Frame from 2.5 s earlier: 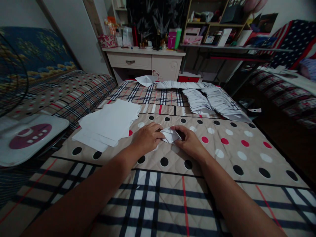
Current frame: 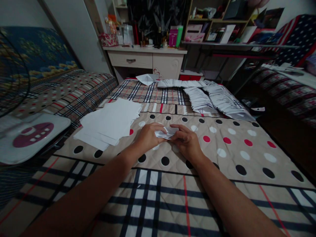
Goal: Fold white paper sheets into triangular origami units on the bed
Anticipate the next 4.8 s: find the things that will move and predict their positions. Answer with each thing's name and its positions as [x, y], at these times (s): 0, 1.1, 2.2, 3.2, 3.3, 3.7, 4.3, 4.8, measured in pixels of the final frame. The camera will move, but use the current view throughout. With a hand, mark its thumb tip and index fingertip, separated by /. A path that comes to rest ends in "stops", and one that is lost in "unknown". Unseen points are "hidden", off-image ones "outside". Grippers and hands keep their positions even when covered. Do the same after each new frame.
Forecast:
folded white paper origami unit: [166, 133] [170, 132] [167, 132] [170, 126] [171, 126] [171, 128] [170, 128] [169, 125]
left hand: [166, 139]/[167, 134] [168, 133]/[165, 128] [161, 129]/[162, 127] [174, 129]/[170, 132] [174, 128]/[170, 135] [171, 129]/[170, 135] [169, 127]/[169, 135] [160, 122]/[160, 129]
right hand: [172, 138]/[171, 142] [173, 135]/[180, 127] [175, 131]/[175, 131] [170, 130]/[170, 136] [170, 129]/[170, 139] [176, 128]/[173, 139] [172, 132]/[173, 140] [186, 124]/[175, 134]

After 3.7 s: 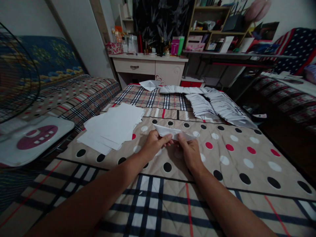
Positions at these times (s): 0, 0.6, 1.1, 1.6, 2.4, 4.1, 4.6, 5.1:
folded white paper origami unit: [174, 134] [172, 134] [171, 131] [170, 135] [216, 119] hidden hidden hidden
left hand: [174, 135]/[172, 141] [171, 133]/[171, 141] [163, 127]/[163, 135] [164, 133]/[168, 128] [168, 138]/[174, 136] unknown
right hand: [178, 134]/[176, 145] [174, 137]/[176, 146] [188, 130]/[178, 140] [179, 135]/[176, 132] [217, 119]/[213, 118] [196, 128]/[200, 121] stops

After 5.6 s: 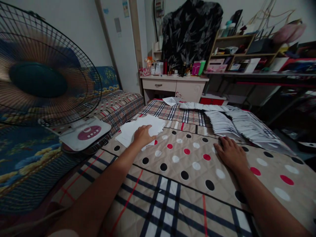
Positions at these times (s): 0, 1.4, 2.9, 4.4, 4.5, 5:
white paper sheet: [148, 125] [150, 132] [182, 146] [193, 139] [193, 138] [191, 141]
left hand: [156, 136]/[151, 126] [159, 119]/[157, 116] [166, 125]/[167, 125] [182, 142]/[176, 146] [182, 141]/[178, 145] [181, 144]/[179, 141]
right hand: [216, 143]/[221, 138] [216, 143]/[221, 138] [204, 148]/[202, 139] [207, 144]/[214, 154] [206, 144]/[210, 153] [202, 148]/[207, 151]

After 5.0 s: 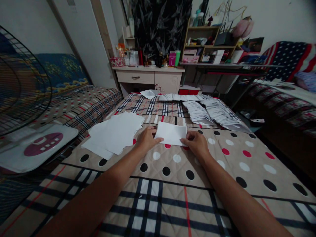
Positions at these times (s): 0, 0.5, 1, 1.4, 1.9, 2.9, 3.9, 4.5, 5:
white paper sheet: [171, 134] [173, 134] [173, 136] [173, 137] [175, 138] [174, 139] [171, 137] [172, 138] [173, 139]
left hand: [162, 138]/[160, 135] [161, 131]/[155, 138] [159, 129]/[157, 131] [159, 129]/[157, 132] [168, 130]/[167, 139] [170, 134]/[170, 138] [159, 127]/[157, 127] stops
right hand: [182, 139]/[187, 141] [188, 131]/[186, 134] [185, 133]/[191, 142] [184, 134]/[187, 140] [182, 137]/[182, 140] [179, 139]/[178, 142] [187, 131]/[186, 134] [188, 131]/[192, 133] [188, 131]/[194, 135]

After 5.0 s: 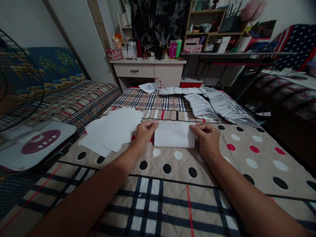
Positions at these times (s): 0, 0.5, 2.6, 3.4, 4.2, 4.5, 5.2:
white paper sheet: [174, 134] [174, 137] [180, 143] [169, 143] [175, 137] [175, 138] [172, 135]
right hand: [191, 126]/[197, 130] [191, 127]/[196, 131] [157, 133]/[162, 121] [172, 145]/[177, 128] [183, 138]/[181, 135] [182, 139]/[178, 137] [180, 143]/[178, 144]

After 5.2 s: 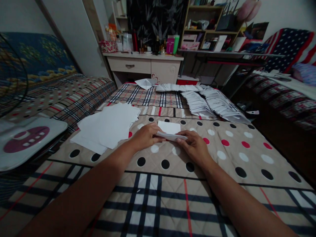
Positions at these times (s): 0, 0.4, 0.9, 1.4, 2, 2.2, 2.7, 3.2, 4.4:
left hand: [164, 140]/[166, 138] [163, 131]/[159, 132] [163, 129]/[159, 133] [164, 130]/[159, 130] [166, 129]/[162, 128] [164, 126]/[160, 129] [165, 126]/[162, 129] [163, 123]/[162, 126] [162, 123]/[160, 126]
right hand: [178, 139]/[176, 140] [177, 137]/[178, 137] [178, 130]/[180, 136] [177, 131]/[180, 132] [180, 125]/[183, 128] [180, 126]/[184, 129] [182, 125]/[183, 127] [182, 126]/[188, 130] [184, 125]/[189, 130]

